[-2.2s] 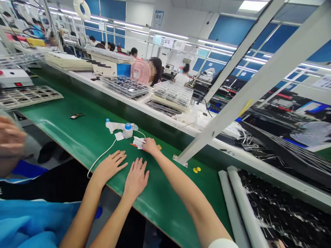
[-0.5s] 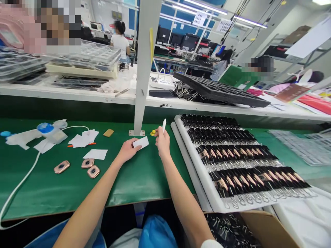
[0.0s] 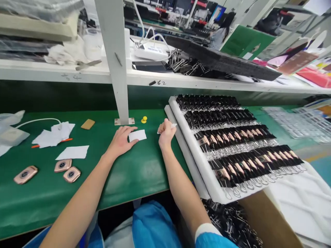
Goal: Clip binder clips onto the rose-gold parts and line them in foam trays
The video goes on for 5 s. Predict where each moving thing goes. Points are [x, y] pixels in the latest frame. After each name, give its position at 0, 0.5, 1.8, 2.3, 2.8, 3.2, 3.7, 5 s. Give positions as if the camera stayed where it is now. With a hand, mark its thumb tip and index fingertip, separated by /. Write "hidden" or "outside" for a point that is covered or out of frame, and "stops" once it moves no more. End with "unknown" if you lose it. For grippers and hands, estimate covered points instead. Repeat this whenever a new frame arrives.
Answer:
white pen: [173, 126] [160, 123] [146, 135] [147, 134] [148, 134] [151, 133] stops
left hand: [137, 138]/[137, 128] [136, 138]/[134, 133] stops
right hand: [163, 118]/[164, 128] [159, 116]/[155, 115] [134, 136]/[139, 136] [135, 135]/[139, 135] [136, 134]/[140, 135] [139, 133]/[143, 134] stops

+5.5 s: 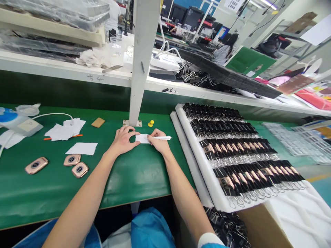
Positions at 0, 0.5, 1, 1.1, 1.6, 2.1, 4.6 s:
small white paper slip: [143, 138] [143, 138] [143, 139] [143, 139] [143, 138] [144, 139] outside
white pen: [160, 138] [162, 137] [162, 137] [161, 137] [162, 136] [162, 136] [189, 137]
left hand: [140, 141]/[140, 135] [139, 141]/[140, 135] [139, 141]/[140, 135] [139, 141]/[140, 135] [139, 141]/[140, 134] [139, 141]/[140, 134] [192, 147]/[185, 143]
right hand: [148, 136]/[153, 137] [149, 135]/[154, 137] [150, 136]/[154, 137] [150, 136]/[154, 137] [151, 136]/[155, 137] [152, 136]/[156, 137] outside/[325, 226]

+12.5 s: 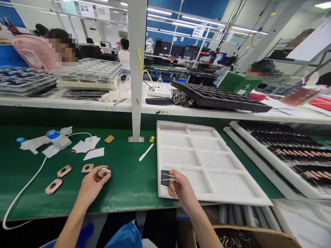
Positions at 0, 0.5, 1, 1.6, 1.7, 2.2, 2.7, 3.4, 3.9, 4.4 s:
rose-gold watch case: [104, 173] [131, 154] [133, 157] [134, 157] [132, 157] [144, 148] [142, 151] [144, 154] [143, 155] [143, 158]
black binder clip: [166, 178] [141, 154] [139, 156] [138, 157] [136, 160] [140, 151] [137, 153] [138, 155] [136, 160] [137, 155]
black binder clip: hidden hidden hidden hidden hidden hidden hidden [251, 212] [152, 154] [150, 155]
left hand: [112, 172]/[108, 167] [132, 152]/[134, 150] [135, 156]/[136, 153] [133, 155]/[134, 152] [133, 153]/[133, 149] [150, 149]/[149, 145] [148, 151]/[146, 147] [148, 154]/[147, 150] [144, 154]/[144, 150] [145, 157]/[147, 153]
right hand: [173, 171]/[168, 177] [146, 152]/[142, 154] [143, 154]/[139, 155] [149, 158]/[147, 152] [187, 176]/[185, 170] [194, 246]/[195, 238] [209, 235]/[212, 241] [252, 215]/[243, 212] [156, 147]/[155, 153] [155, 153]/[151, 152]

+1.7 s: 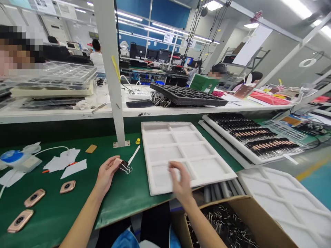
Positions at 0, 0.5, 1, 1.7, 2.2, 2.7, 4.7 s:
rose-gold watch case: [120, 164] [130, 153] [128, 156] [131, 159] [129, 160] [130, 161] [202, 122]
black binder clip: [125, 167] [126, 156] [123, 159] [125, 160] [123, 166] [123, 160] [201, 120]
black binder clip: hidden hidden hidden [217, 185] [137, 157] [136, 158] [203, 124]
left hand: [120, 160]/[120, 156] [138, 153]/[135, 149] [135, 155]/[133, 151] [136, 158]/[135, 154] [132, 159]/[131, 155] [133, 161]/[135, 157] [142, 165]/[141, 161]
right hand: [173, 171]/[171, 166] [189, 234]/[188, 227] [199, 219]/[202, 223] [225, 189]/[219, 190] [143, 150]/[142, 155] [143, 156]/[138, 155] [195, 126]/[198, 126]

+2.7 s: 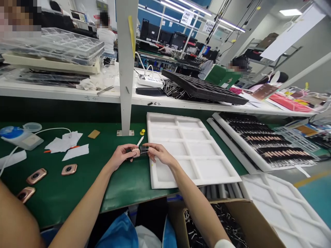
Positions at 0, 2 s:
rose-gold watch case: [136, 153] [218, 119]
black binder clip: [128, 151] [217, 116]
black binder clip: [142, 150] [218, 122]
left hand: [138, 152]/[139, 148] [146, 157]/[145, 152]
right hand: [148, 148]/[143, 146] [205, 122]/[209, 123]

